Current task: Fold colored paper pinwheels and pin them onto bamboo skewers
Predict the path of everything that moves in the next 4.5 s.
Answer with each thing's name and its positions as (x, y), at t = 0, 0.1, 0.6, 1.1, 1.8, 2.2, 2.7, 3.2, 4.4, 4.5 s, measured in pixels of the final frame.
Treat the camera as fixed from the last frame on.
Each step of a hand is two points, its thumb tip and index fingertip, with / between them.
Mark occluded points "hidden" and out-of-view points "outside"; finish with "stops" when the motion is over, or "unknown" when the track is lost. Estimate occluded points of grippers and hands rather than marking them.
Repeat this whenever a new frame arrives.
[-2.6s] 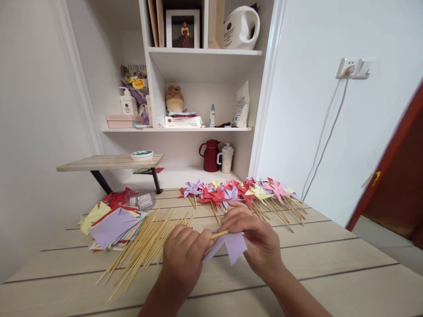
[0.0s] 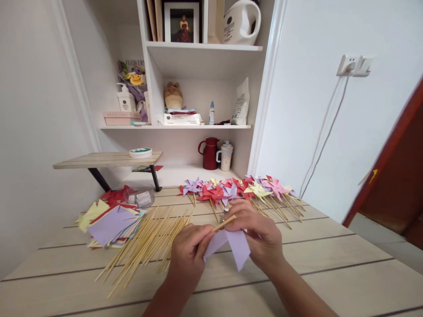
purple paper pinwheel on a bamboo skewer: (228, 240) (228, 241) (229, 240) (229, 241) (229, 240) (225, 236) (228, 244) (227, 240) (182, 200) (182, 200)
left hand: (211, 231)/(218, 233) (210, 231)/(217, 233) (210, 231)/(216, 232) (211, 233)/(213, 230) (209, 234)/(211, 231) (209, 238)/(212, 232) (208, 243)/(213, 232) (210, 236)/(214, 230) (184, 211)/(184, 209) (184, 211)/(184, 209)
right hand: (229, 228)/(226, 231) (229, 229)/(226, 231) (229, 229)/(226, 231) (229, 230)/(226, 231) (227, 232)/(228, 233) (228, 228)/(234, 220) (234, 232)/(232, 235) (232, 228)/(230, 230) (217, 212)/(217, 210) (205, 225)/(207, 226)

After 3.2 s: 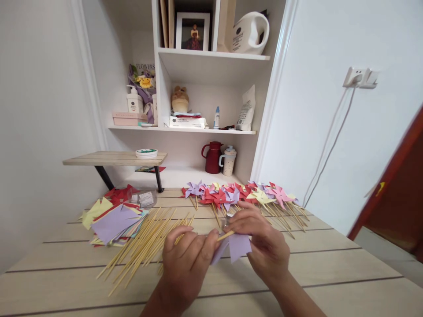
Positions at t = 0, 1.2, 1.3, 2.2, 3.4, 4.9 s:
purple paper pinwheel on a bamboo skewer: (231, 244) (185, 202) (185, 202) (196, 205) (222, 191) (199, 186)
left hand: (214, 240)/(219, 234) (187, 213)/(188, 211) (187, 213)/(187, 211) (204, 219)/(202, 216) (165, 215)/(175, 214) (212, 248)/(213, 255)
right hand: (236, 233)/(235, 234) (221, 216)/(220, 214) (209, 228)/(210, 229) (196, 234)/(201, 247) (225, 229)/(230, 241) (202, 197)/(204, 195)

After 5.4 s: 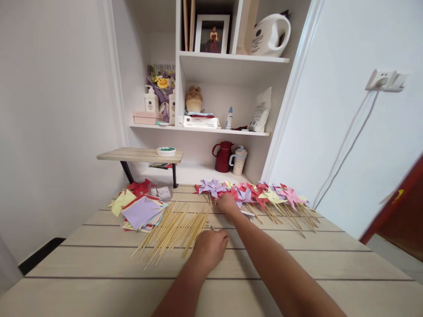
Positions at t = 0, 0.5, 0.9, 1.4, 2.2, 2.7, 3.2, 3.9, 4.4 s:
purple pinwheel paper sheet: (141, 211) (141, 211) (141, 211) (141, 211) (141, 211) (131, 211) (138, 202) (149, 187) (229, 215)
left hand: (226, 238)/(228, 243) (226, 238)/(227, 242) (226, 238)/(227, 242) (227, 243)/(227, 248) (163, 199)/(165, 188) (157, 214)/(158, 197) unknown

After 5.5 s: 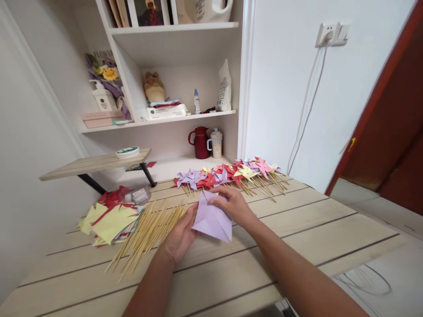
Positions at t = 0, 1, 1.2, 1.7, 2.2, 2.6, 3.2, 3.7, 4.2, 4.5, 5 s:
purple pinwheel paper sheet: (213, 217) (188, 206) (182, 200) (188, 199) (188, 200) (188, 199) (192, 199) (193, 201) (186, 203) (196, 212) (202, 198)
left hand: (192, 207)/(205, 202) (186, 203)/(189, 196) (179, 202)/(181, 193) (186, 203)/(190, 193) (184, 202)/(189, 193) (187, 203)/(193, 194) (193, 205)/(198, 197) (198, 207)/(200, 203) (185, 206)/(191, 212) (193, 217)/(198, 206) (184, 202)/(175, 190)
right hand: (209, 201)/(207, 195) (208, 201)/(205, 188) (207, 205)/(204, 190) (201, 216)/(194, 211) (201, 211)/(196, 207) (201, 208)/(200, 211) (202, 206)/(203, 212) (200, 207)/(201, 215) (213, 195)/(215, 180) (201, 210)/(199, 190) (204, 200)/(203, 200)

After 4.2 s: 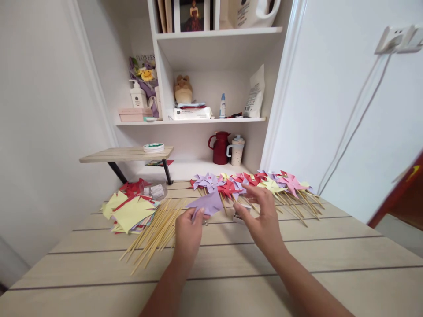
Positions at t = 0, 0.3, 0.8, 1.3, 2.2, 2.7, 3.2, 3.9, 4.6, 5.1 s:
purple pinwheel paper sheet: (207, 205) (218, 217) (226, 204) (225, 204) (221, 208) (221, 207) (218, 212) (203, 207) (208, 208) (210, 207)
left hand: (204, 209)/(209, 216) (211, 221)/(218, 211) (206, 204)/(195, 190) (215, 212)/(217, 214) (219, 213)/(217, 223) (217, 212)/(215, 224) (218, 215)/(217, 217) (202, 207)/(201, 210) (209, 209)/(208, 213) (213, 210)/(210, 214)
right hand: (237, 203)/(241, 187) (222, 216)/(224, 195) (227, 206)/(224, 206) (226, 209)/(224, 211) (227, 205)/(224, 213) (222, 212)/(221, 217) (219, 216)/(217, 218) (211, 232)/(208, 215) (215, 217)/(220, 225) (217, 216)/(223, 225)

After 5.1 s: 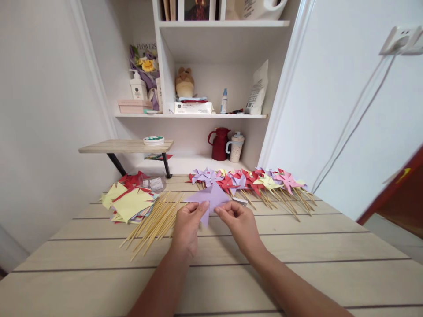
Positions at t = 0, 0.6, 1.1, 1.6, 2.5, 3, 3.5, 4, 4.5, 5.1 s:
purple pinwheel paper sheet: (209, 200) (208, 199) (209, 203) (223, 212) (218, 209) (215, 209) (217, 210) (218, 209) (205, 202) (206, 202)
left hand: (211, 202)/(208, 207) (211, 202)/(208, 210) (206, 204)/(209, 205) (216, 210)/(221, 208) (215, 206)/(214, 209) (215, 206)/(214, 209) (217, 206)/(216, 210) (219, 208)/(215, 210) (203, 200)/(200, 203) (205, 202)/(202, 205)
right hand: (215, 208)/(221, 217) (215, 208)/(220, 217) (220, 207)/(229, 184) (220, 211)/(217, 211) (218, 210)/(216, 206) (221, 201)/(217, 206) (220, 205)/(219, 209) (220, 205)/(217, 207) (217, 209)/(220, 191) (211, 215)/(211, 217)

